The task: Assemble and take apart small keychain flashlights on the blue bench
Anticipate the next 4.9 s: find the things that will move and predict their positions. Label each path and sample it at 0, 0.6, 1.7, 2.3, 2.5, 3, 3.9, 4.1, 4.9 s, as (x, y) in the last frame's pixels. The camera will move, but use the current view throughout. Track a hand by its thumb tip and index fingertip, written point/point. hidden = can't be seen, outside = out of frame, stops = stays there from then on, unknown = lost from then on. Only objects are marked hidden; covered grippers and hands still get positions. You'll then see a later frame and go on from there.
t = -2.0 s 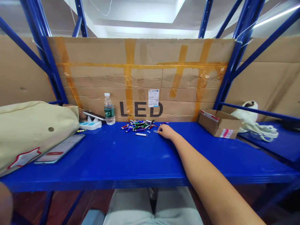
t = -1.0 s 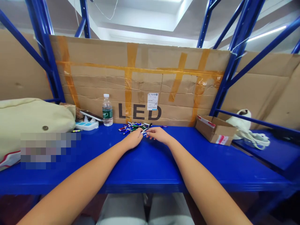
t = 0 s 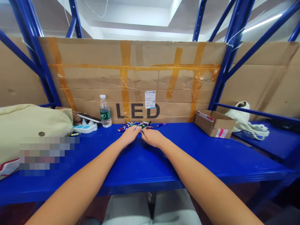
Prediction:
silver keychain flashlight: (140, 129) (139, 133) (140, 134) (141, 134) (141, 133) (142, 133) (140, 134) (140, 132) (139, 135)
left hand: (141, 126)/(140, 133) (144, 134)/(144, 126) (142, 135)/(145, 128) (142, 135)/(145, 128) (142, 135)/(145, 128) (141, 135)/(144, 130) (142, 134)/(144, 133) (142, 134)/(144, 133) (137, 137)/(137, 134)
right hand: (142, 134)/(143, 134) (145, 130)/(145, 135) (144, 133)/(144, 136) (144, 133)/(142, 136) (144, 133)/(142, 136) (143, 135)/(143, 138) (145, 133)/(148, 137) (145, 134)/(149, 137) (149, 135)/(149, 136)

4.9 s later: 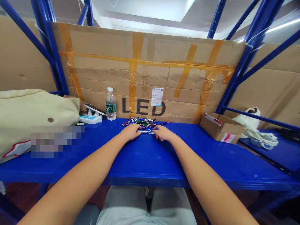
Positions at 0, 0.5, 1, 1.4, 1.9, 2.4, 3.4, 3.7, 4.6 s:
blue keychain flashlight: hidden hidden hidden hidden hidden (140, 122) (145, 131) stops
left hand: (141, 132)/(141, 130) (145, 135)/(144, 134) (146, 135)/(146, 132) (141, 131)/(141, 127) (139, 129)/(140, 127) (140, 123)/(142, 122) (147, 135)/(150, 130) (148, 130)/(150, 128) (148, 129)/(147, 132)

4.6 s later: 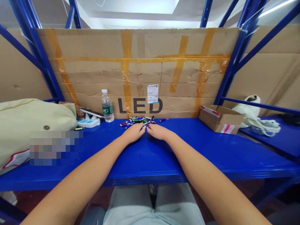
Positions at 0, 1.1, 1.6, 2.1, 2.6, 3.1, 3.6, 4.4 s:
blue keychain flashlight: (143, 128) (152, 134) (148, 129) (148, 125) (142, 127) (140, 128) (143, 130) (144, 133)
left hand: (145, 128)/(145, 130) (153, 136)/(151, 136) (148, 131)/(149, 128) (149, 126)/(149, 132) (144, 124)/(143, 129) (144, 127)/(142, 131) (146, 132)/(147, 133) (145, 132)/(143, 139)
right hand: (146, 128)/(148, 132) (154, 119)/(158, 125) (149, 122)/(151, 131) (148, 120)/(149, 129) (143, 124)/(146, 128) (142, 128)/(146, 128) (145, 127)/(149, 132) (148, 133)/(148, 134)

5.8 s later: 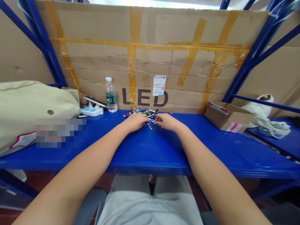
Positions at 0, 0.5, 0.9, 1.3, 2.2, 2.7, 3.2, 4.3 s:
left hand: (146, 122)/(150, 124) (144, 122)/(148, 126) (145, 120)/(149, 123) (145, 123)/(149, 125) (144, 120)/(146, 120) (151, 117)/(154, 109) (152, 120)/(155, 113) (152, 111)/(149, 104)
right hand: (158, 122)/(157, 123) (157, 122)/(157, 123) (158, 122)/(157, 122) (158, 121)/(157, 123) (157, 122)/(156, 122) (157, 121)/(157, 122) (156, 121)/(157, 122) (152, 119)/(150, 118)

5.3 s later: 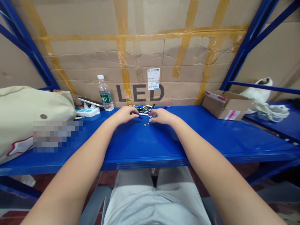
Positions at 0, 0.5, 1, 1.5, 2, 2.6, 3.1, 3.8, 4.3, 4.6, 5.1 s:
black keychain flashlight: hidden hidden hidden (130, 103) (139, 104) (142, 106) (138, 103) (137, 111) (135, 110) (136, 110) (139, 111)
left hand: (138, 115)/(139, 115) (124, 118)/(123, 120) (134, 116)/(135, 115) (128, 103)/(128, 102) (135, 104)/(135, 102) (137, 105)/(137, 104) (134, 101)/(133, 101) (142, 114)/(143, 111) (140, 110)/(143, 110) (140, 110)/(144, 110) (142, 112)/(145, 111)
right hand: (150, 121)/(149, 118) (144, 123)/(143, 121) (136, 128)/(134, 132) (133, 126)/(132, 128) (142, 108)/(146, 104) (147, 105)/(146, 106) (144, 111)/(147, 114) (144, 109)/(147, 112) (142, 112)/(145, 114) (144, 112)/(144, 114) (146, 110)/(147, 115)

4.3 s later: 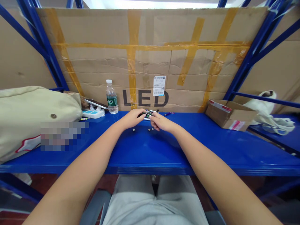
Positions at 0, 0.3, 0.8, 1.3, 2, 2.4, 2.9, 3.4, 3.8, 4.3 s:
black keychain flashlight: (142, 114) (142, 115) (145, 116) (153, 122) (152, 116) (147, 120) (150, 115) (146, 123) (141, 117) hidden
left hand: (146, 115)/(149, 115) (147, 115)/(150, 115) (148, 117)/(151, 116) (154, 124)/(155, 123) (151, 120)/(152, 119) (150, 114)/(149, 124) (154, 114)/(149, 118) (149, 126)/(149, 127) (144, 121)/(145, 119) (131, 124)/(132, 121)

